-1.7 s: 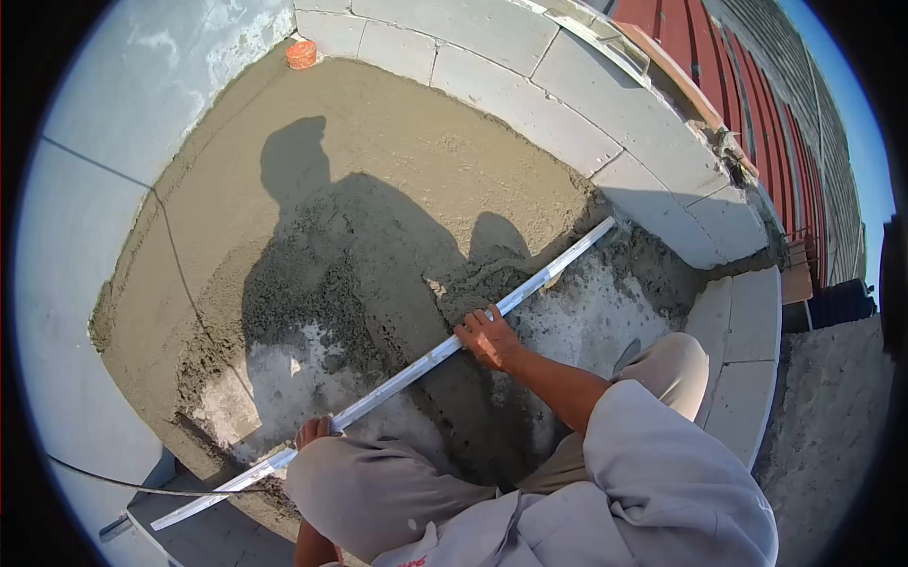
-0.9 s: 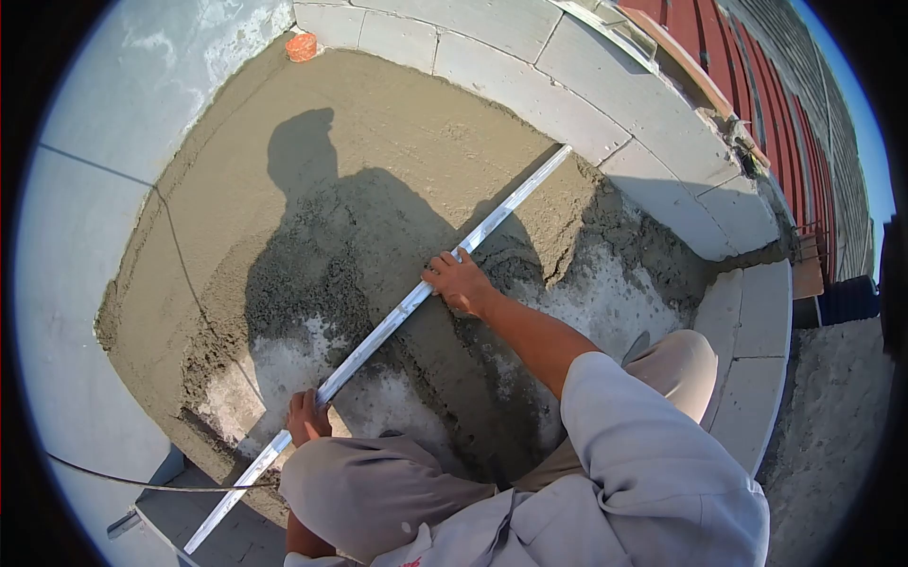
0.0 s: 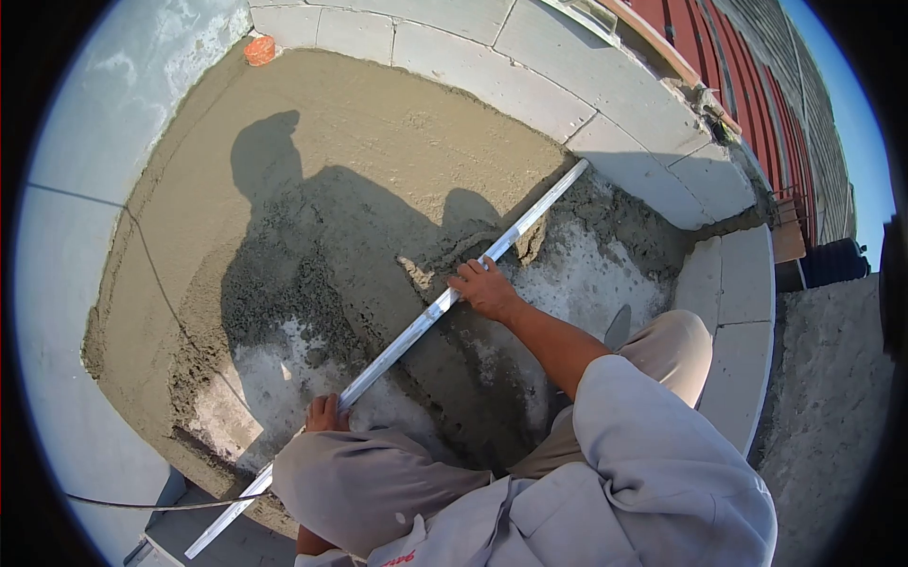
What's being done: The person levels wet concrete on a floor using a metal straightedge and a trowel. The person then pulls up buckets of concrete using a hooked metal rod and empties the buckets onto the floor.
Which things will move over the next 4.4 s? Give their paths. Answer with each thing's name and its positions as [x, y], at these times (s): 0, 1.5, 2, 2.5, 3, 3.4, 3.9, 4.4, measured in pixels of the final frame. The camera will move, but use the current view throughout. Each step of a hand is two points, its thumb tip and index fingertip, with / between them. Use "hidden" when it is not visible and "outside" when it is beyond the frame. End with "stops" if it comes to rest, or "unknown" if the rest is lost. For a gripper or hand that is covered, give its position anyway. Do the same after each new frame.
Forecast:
long metal straightedge: [404, 340] [426, 334] [436, 349] [410, 350] [343, 375] [348, 362] [414, 323] [433, 339]
left hand: [347, 418]/[335, 397] [311, 413]/[301, 392] [312, 421]/[306, 401] [314, 410]/[305, 390] [309, 403]/[303, 386] [288, 402]/[280, 381] [279, 403]/[269, 381] [298, 406]/[289, 386]
right hand: [464, 297]/[454, 284] [509, 293]/[507, 282] [518, 312]/[517, 302] [519, 302]/[516, 290] [516, 298]/[508, 279] [502, 299]/[496, 281] [498, 288]/[493, 280] [520, 304]/[514, 295]

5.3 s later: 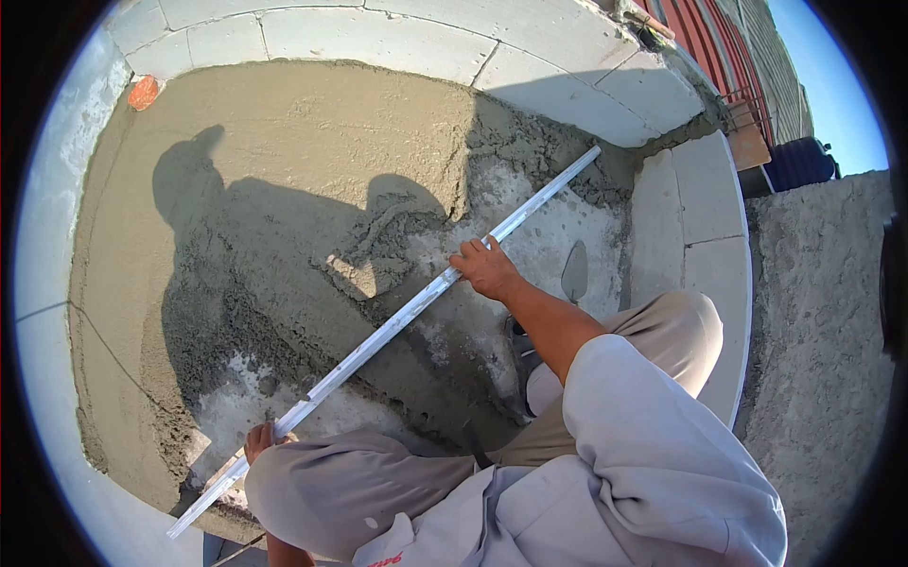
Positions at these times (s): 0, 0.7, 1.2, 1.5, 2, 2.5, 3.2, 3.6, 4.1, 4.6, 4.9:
long metal straightedge: [383, 335] [383, 326] [397, 346] [385, 340] [358, 321] [353, 321] [282, 331] [284, 331] [340, 313] [342, 310] [332, 317]
right hand: [463, 276]/[456, 263] [473, 264]/[465, 252] [482, 285]/[476, 276] [470, 284]/[462, 276] [438, 258]/[434, 252] [450, 256]/[443, 249] [442, 244]/[429, 226] [438, 245]/[427, 227] [441, 252]/[435, 239] [447, 249]/[443, 235] [446, 249]/[441, 232]

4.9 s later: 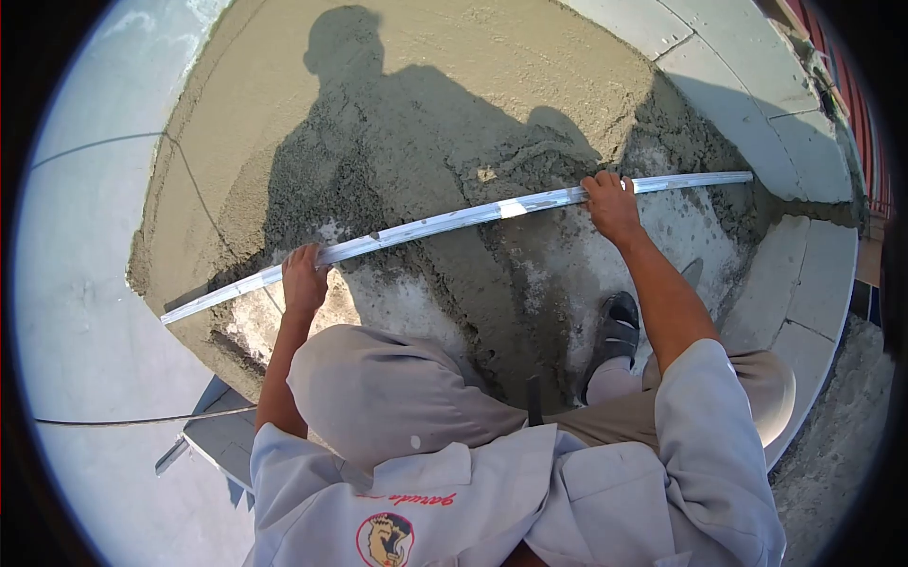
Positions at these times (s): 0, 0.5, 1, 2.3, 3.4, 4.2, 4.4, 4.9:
long metal straightedge: [447, 221] [464, 217] [476, 215] [593, 194] [618, 164] [619, 179] [632, 190] [632, 203]
wooden-handled trowel: [690, 276] [690, 276] [690, 276] [688, 295] [758, 217] [763, 253] [734, 280] [738, 294]
left hand: [327, 266]/[318, 246] [326, 268]/[318, 246] [326, 268]/[317, 244] [513, 194]/[516, 158] [545, 191]/[545, 170] [551, 207]/[551, 184] [575, 211]/[576, 192] [607, 220]/[609, 199]
right hand: [586, 204]/[587, 187] [593, 199]/[589, 188] [592, 197]/[588, 191] [662, 326]/[672, 334] [734, 232]/[733, 234] [734, 282]/[743, 277] [708, 317]/[720, 309] [720, 307]/[735, 297]

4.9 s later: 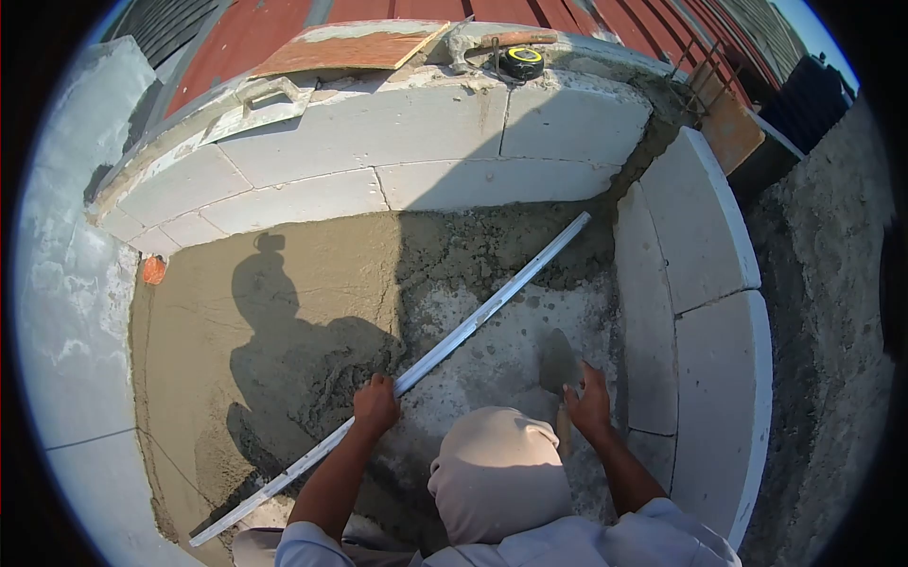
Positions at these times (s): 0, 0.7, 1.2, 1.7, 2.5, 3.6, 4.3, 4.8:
yellow and black tape measure: [521, 62] [519, 58] [446, 350] [461, 359] [785, 85] [745, 99] [759, 122] [650, 91]
left hand: [396, 403]/[389, 385] [341, 381]/[325, 353] [446, 370]/[443, 348] [461, 388]/[451, 356] [422, 380]/[407, 343] [406, 384]/[393, 350] [401, 380]/[388, 348] [395, 384]/[380, 353]
right hand: [568, 387]/[582, 362] [506, 72]/[537, 49] [447, 373]/[437, 317] [463, 392]/[451, 343] [797, 91]/[783, 75] [757, 114]/[747, 100] [760, 141]/[735, 89] [631, 108]/[648, 84]

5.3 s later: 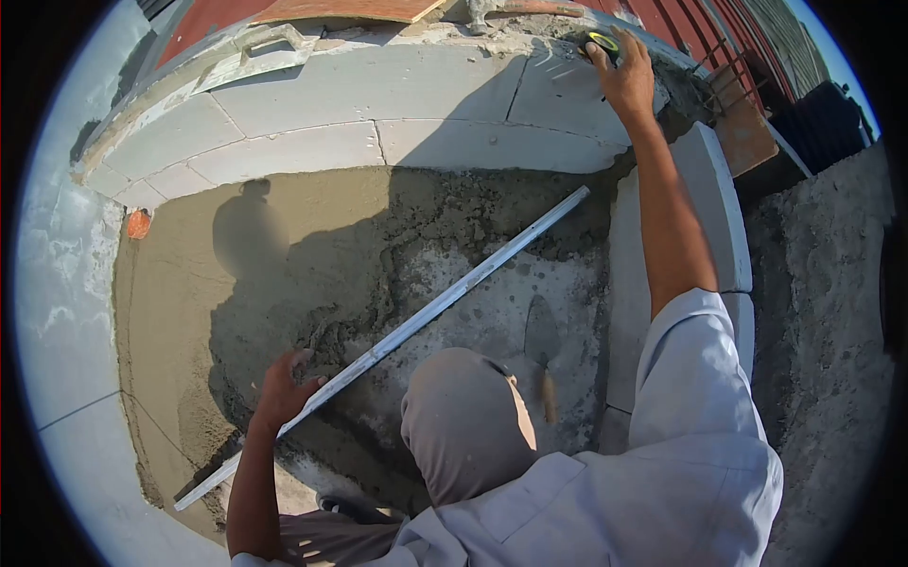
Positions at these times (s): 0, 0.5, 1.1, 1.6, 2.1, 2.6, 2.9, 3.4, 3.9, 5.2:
long metal straightedge: [390, 342] [405, 331] [387, 319] [371, 311] [373, 321] [369, 321] [364, 312] [361, 309] [363, 309] [350, 305]
wooden-handled trowel: [542, 344] [547, 346] [600, 255] [588, 240] [590, 228] [600, 219] [609, 228] [581, 217] [586, 221] [610, 217]
left hand: [320, 385]/[305, 355] [357, 384]/[347, 364] [316, 388]/[309, 371] [291, 396]/[282, 376] [289, 402]/[280, 384] [280, 403]/[271, 386] [277, 396]/[268, 379] [279, 398]/[269, 382] [281, 399]/[271, 381] [257, 393]/[248, 370]
right hand: [591, 49]/[614, 36] [535, 403]/[554, 398] [598, 287]/[608, 279] [586, 274]/[595, 264] [583, 256]/[590, 254] [592, 260]/[607, 248] [603, 268]/[615, 254] [587, 245]/[594, 237] [592, 251]/[599, 244] [625, 239]/[623, 244]

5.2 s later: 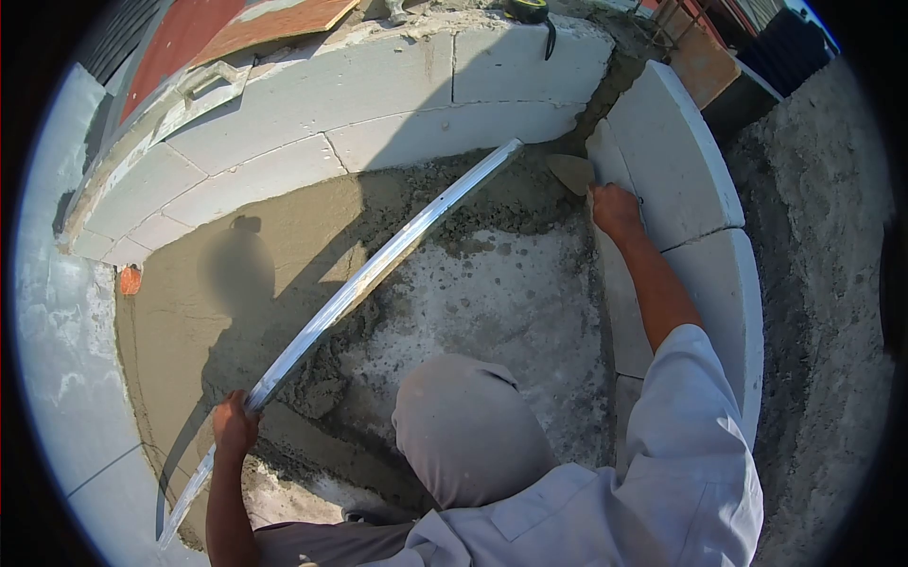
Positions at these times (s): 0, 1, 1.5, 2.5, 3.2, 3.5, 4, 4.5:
long metal straightedge: [326, 316] [305, 333] [279, 334] [260, 356] [261, 357] stops
wooden-handled trowel: [575, 176] [550, 174] [481, 225] [401, 338] [392, 367] [395, 388] [394, 390] [391, 412]
left hand: [258, 418]/[245, 398] [252, 421]/[239, 401] [250, 411]/[238, 397] stops
right hand: [600, 197]/[599, 202] [605, 207]/[582, 186] [524, 262]/[511, 235] [461, 355]/[446, 336] [432, 386]/[444, 379] [435, 399]/[447, 392] [434, 399]/[447, 392] [426, 409]/[442, 402]

